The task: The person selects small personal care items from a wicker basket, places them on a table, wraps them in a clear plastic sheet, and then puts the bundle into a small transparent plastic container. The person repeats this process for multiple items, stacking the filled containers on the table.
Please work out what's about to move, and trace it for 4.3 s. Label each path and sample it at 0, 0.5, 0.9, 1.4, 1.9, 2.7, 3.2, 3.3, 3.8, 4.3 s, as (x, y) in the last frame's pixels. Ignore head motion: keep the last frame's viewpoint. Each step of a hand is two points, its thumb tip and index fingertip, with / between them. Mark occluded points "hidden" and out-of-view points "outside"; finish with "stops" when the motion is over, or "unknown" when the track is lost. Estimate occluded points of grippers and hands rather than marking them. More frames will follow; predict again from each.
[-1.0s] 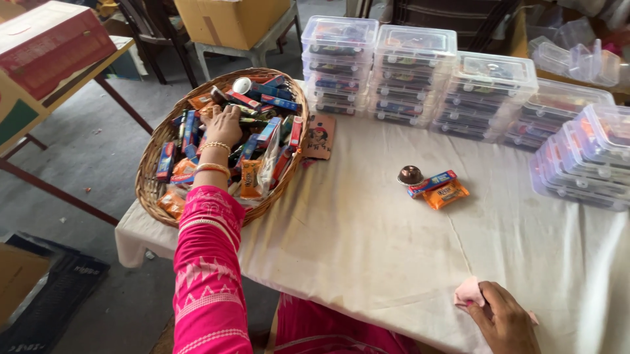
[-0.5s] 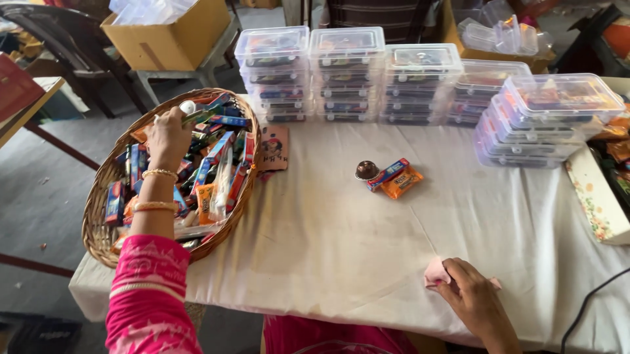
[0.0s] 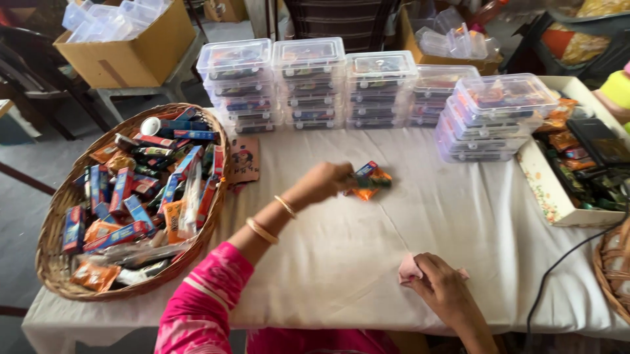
small dark green bottle: (369, 182) (389, 209) (389, 210) (387, 207) (379, 191) (366, 165) (368, 180) (370, 177) (335, 157) (349, 165)
pink cloth: (412, 267) (415, 270) (413, 269) (422, 270) (369, 181) (419, 160) (382, 169) (384, 170) (356, 176) (387, 147)
left hand: (356, 184)/(350, 179) (378, 213)/(373, 205) (378, 214)/(374, 205) (376, 207)/(373, 203) (367, 185)/(368, 186) (352, 172)/(355, 166) (371, 193)/(371, 176) (367, 185)/(367, 173) (334, 170)/(331, 151) (347, 178)/(346, 158)
right hand: (412, 278)/(417, 260) (416, 280)/(419, 265) (406, 277)/(416, 267) (415, 273)/(424, 265) (375, 189)/(367, 174) (428, 138)/(415, 146) (387, 152)/(376, 168) (396, 149)/(380, 168) (354, 192)/(351, 167) (387, 151)/(387, 137)

